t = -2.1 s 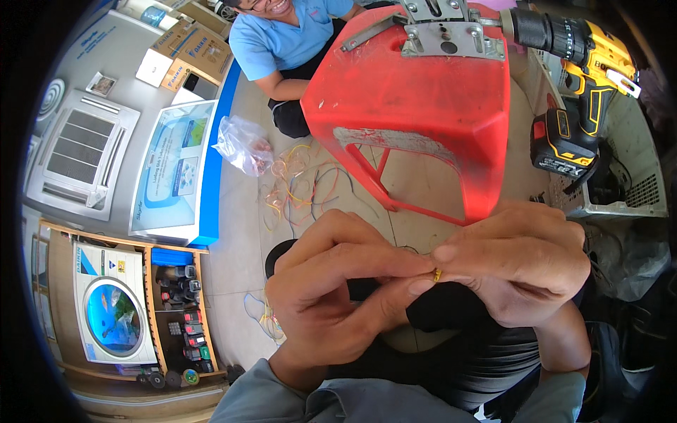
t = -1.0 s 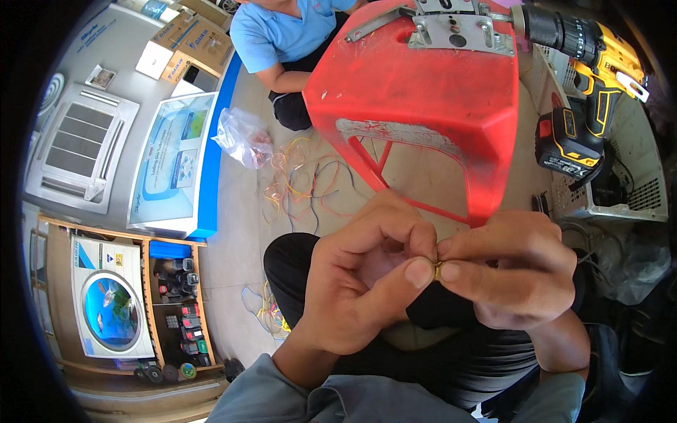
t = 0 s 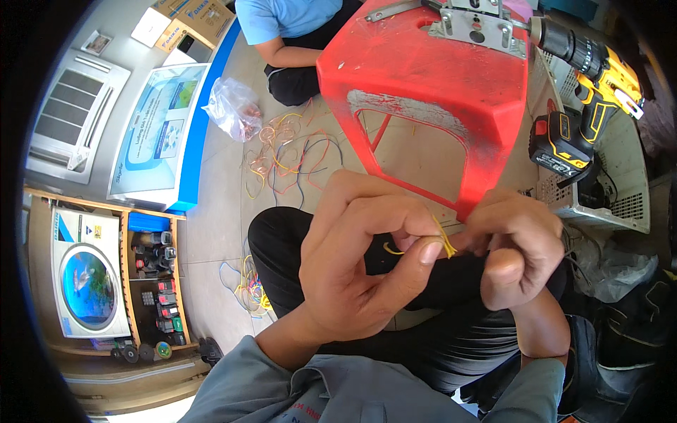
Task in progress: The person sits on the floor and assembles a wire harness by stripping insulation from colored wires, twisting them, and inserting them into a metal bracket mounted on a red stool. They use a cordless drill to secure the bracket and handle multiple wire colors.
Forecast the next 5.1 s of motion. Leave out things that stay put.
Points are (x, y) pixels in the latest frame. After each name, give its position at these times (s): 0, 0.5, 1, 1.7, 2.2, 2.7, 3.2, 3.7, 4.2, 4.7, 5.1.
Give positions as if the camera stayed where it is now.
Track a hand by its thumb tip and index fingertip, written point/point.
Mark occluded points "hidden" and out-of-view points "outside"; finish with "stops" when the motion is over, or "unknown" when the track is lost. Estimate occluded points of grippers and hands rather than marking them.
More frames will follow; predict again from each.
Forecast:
yellow wire with split insulation: (446, 245) (440, 222) (428, 205) (461, 224) (455, 223) (443, 204) (451, 187) (451, 186) (449, 195) (460, 197) (468, 200)
bare copper wire core: hidden hidden (388, 196) hidden hidden hidden hidden hidden (438, 209) (443, 217) (442, 230)
left hand: (427, 244)/(417, 226) (428, 228)/(424, 208) (345, 198)/(367, 174) (433, 237)/(431, 213) (425, 242)/(419, 216) (419, 222)/(423, 204) (360, 175)/(378, 187) (436, 216)/(427, 198) (424, 217)/(418, 220) (427, 238)/(425, 233) (431, 247)/(419, 249)
right hand: (455, 267)/(469, 228) (444, 234)/(445, 240) (485, 228)/(466, 229) (467, 237)/(458, 224) (435, 234)/(448, 201) (434, 223)/(439, 210) (445, 207)/(444, 196) (454, 194)/(453, 186) (467, 183)/(464, 190) (490, 170)/(481, 165) (506, 171)/(496, 162)

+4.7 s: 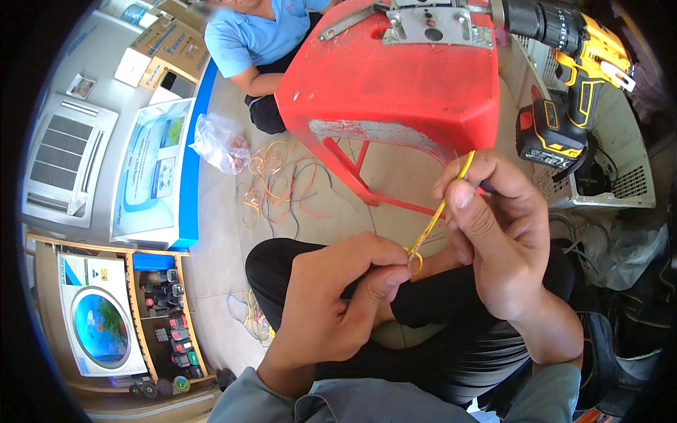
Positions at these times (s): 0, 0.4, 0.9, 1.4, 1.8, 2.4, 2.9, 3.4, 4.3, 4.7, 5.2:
yellow wire with split insulation: (432, 224) (441, 226) (446, 222) (409, 211) (410, 221) (421, 226) (427, 227) (402, 209) (376, 222) (380, 218) (386, 230)
bare copper wire core: (415, 249) (415, 264) (425, 264) hidden hidden hidden (433, 258) (417, 245) (388, 221) hidden hidden
left hand: (403, 270)/(401, 265) (408, 280)/(398, 281) (362, 215)/(395, 197) (411, 249)/(411, 225) (409, 242)/(404, 223) (414, 246)/(412, 230) (423, 243)/(431, 235) (403, 228)/(399, 215) (380, 234)/(368, 220) (368, 236)/(377, 204) (368, 220)/(389, 230)
right hand: (461, 191)/(451, 185) (481, 189)/(468, 179) (478, 184)/(448, 198) (420, 226)/(420, 201) (420, 217)/(429, 207) (438, 243)/(434, 226) (510, 180)/(485, 206) (426, 215)/(426, 161) (384, 236)/(395, 224) (402, 222)/(409, 217) (401, 235)/(405, 229)

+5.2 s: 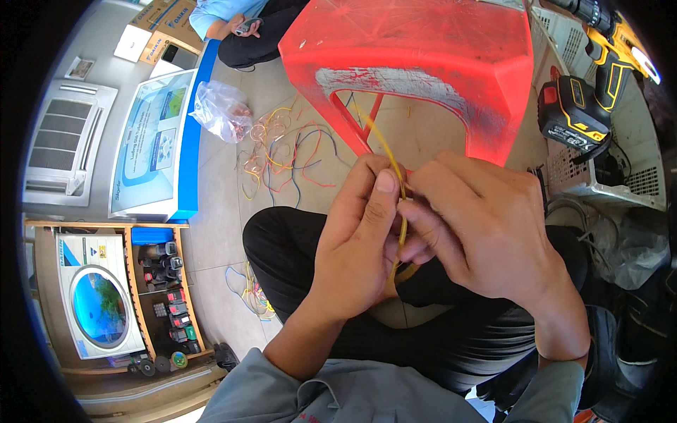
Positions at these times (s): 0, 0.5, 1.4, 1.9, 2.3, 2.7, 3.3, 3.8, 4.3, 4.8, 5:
yellow wire with split insulation: (403, 196) (398, 213) (296, 195) (182, 233) (147, 241) (153, 232) (184, 216) (185, 240) hidden hidden hidden
bare copper wire core: hidden hidden (375, 237) (296, 280) (255, 284) (256, 264) (307, 237) (328, 219) (354, 197) (334, 181) (346, 210)
left hand: (382, 182)/(406, 195) (387, 169)/(399, 185) (214, 154)/(250, 154) (103, 198)/(121, 194) (85, 205)/(91, 205) (97, 203)/(105, 201) (119, 234)/(126, 227) (146, 265)/(149, 266) (228, 260)/(221, 258) (301, 222)/(318, 215) (293, 206)/(308, 211)
right hand: (419, 202)/(425, 195) (428, 229)/(413, 201) (414, 251)/(411, 257) (400, 288)/(397, 300) (388, 301)/(367, 297) (376, 288)/(379, 291) (418, 272)/(406, 268) (584, 248)/(584, 240) (321, 204)/(324, 202) (296, 158)/(300, 160) (363, 214)/(369, 218)

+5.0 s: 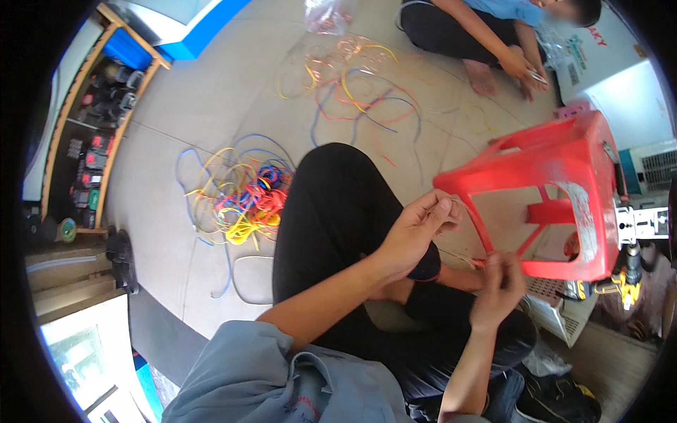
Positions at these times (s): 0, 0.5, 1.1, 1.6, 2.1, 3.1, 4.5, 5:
bare copper wire core: (457, 227) (310, 50) (289, 64) hidden hidden hidden hidden hidden
thin yellow insulation strip: (296, 93) (296, 93) (296, 93) (288, 95) (249, 161) hidden hidden hidden
long blue wire insulation: (362, 111) (362, 111) (362, 111) (362, 111) (362, 111) (314, 86) (287, 135) (292, 140)
long red wire insulation: (372, 123) (372, 123) (372, 123) (372, 123) (372, 123) (372, 123) (372, 123) (338, 102)
left hand: (449, 200)/(456, 216) (307, 30)/(311, 34) (274, 69)/(268, 56) (299, 101)/(292, 97) (236, 133)/(226, 129) (306, 88)/(305, 88) (279, 149)/(268, 129) (317, 178)/(320, 168)
right hand: (495, 255)/(491, 259) (442, 258)/(442, 253) (438, 255)/(437, 252) (437, 252)/(436, 249) (434, 258)/(434, 249) (435, 254)/(435, 248) (435, 284)/(438, 276) (428, 275)/(436, 275)

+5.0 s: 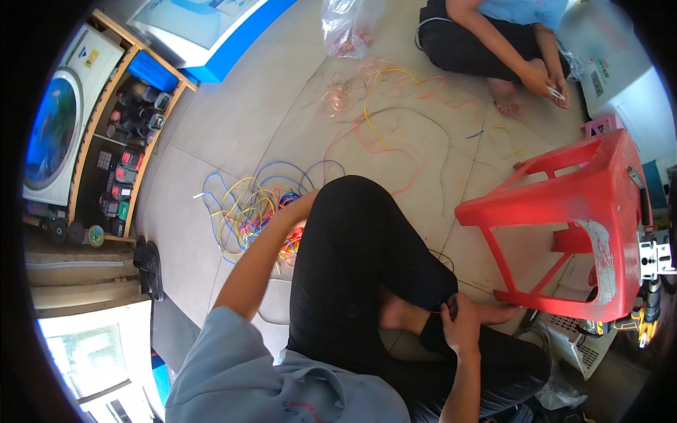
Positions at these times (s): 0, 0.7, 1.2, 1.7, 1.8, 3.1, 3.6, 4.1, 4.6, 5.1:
long red wire insulation: (354, 132) (212, 214) (210, 260) stops
thick yellow insulation strip: (369, 90) (369, 90) (369, 90) (368, 93) (374, 90) (535, 332) (561, 382) (533, 366) (522, 255) (454, 196)
long gray wire insulation: (444, 132) (444, 132) (444, 132) (444, 132) (444, 132) (444, 132) (444, 132) (444, 132) (444, 132) (463, 136)
left hand: (338, 208)/(341, 197) (193, 229)/(187, 213) (287, 159)/(280, 142) (352, 102)/(338, 103) (351, 104)/(340, 103) (520, 224)/(526, 264) (523, 332)/(518, 336) (530, 366)/(525, 362) (457, 237)/(454, 260) (378, 211)/(389, 225)
right hand: (446, 307)/(453, 306) (444, 306)/(451, 304) (444, 306)/(452, 304) (442, 307)/(450, 304) (442, 307)/(450, 304) (498, 341)/(520, 332) (543, 369)/(556, 368) (539, 368)/(550, 373) (517, 334)/(517, 334) (455, 196)/(453, 197)

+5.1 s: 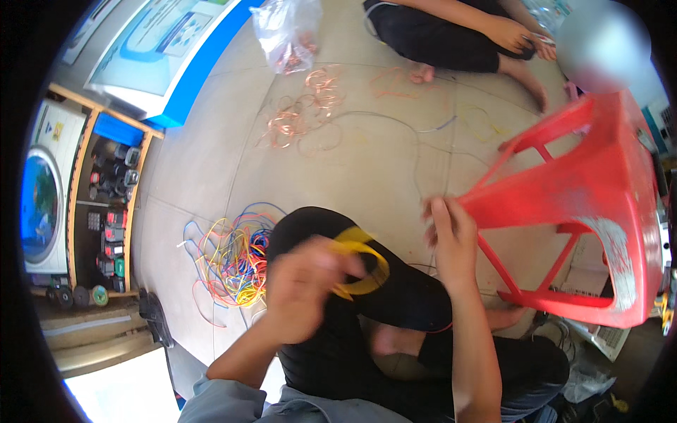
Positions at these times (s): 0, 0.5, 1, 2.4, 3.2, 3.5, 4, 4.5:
long gray wire insulation: (416, 137) (437, 186) (442, 334) hidden hidden (331, 367) stops
bunch of short blue, yellow and orange wire scraps: (453, 121) hidden hidden (460, 108) (397, 91) (412, 134) hidden hidden
left hand: (319, 257)/(341, 266) (263, 273)/(248, 249) (363, 250)/(360, 249) (447, 123)/(451, 108) (397, 99)/(393, 88) (387, 140)/(389, 136) (237, 234)/(234, 228) (255, 270)/(256, 236)
right hand: (430, 206)/(430, 206) (431, 208)/(431, 210) (570, 394)/(557, 394) (436, 343)/(437, 338) (434, 340)/(435, 335) (434, 336)/(435, 332) (446, 336)/(444, 326) (527, 360)/(534, 349)

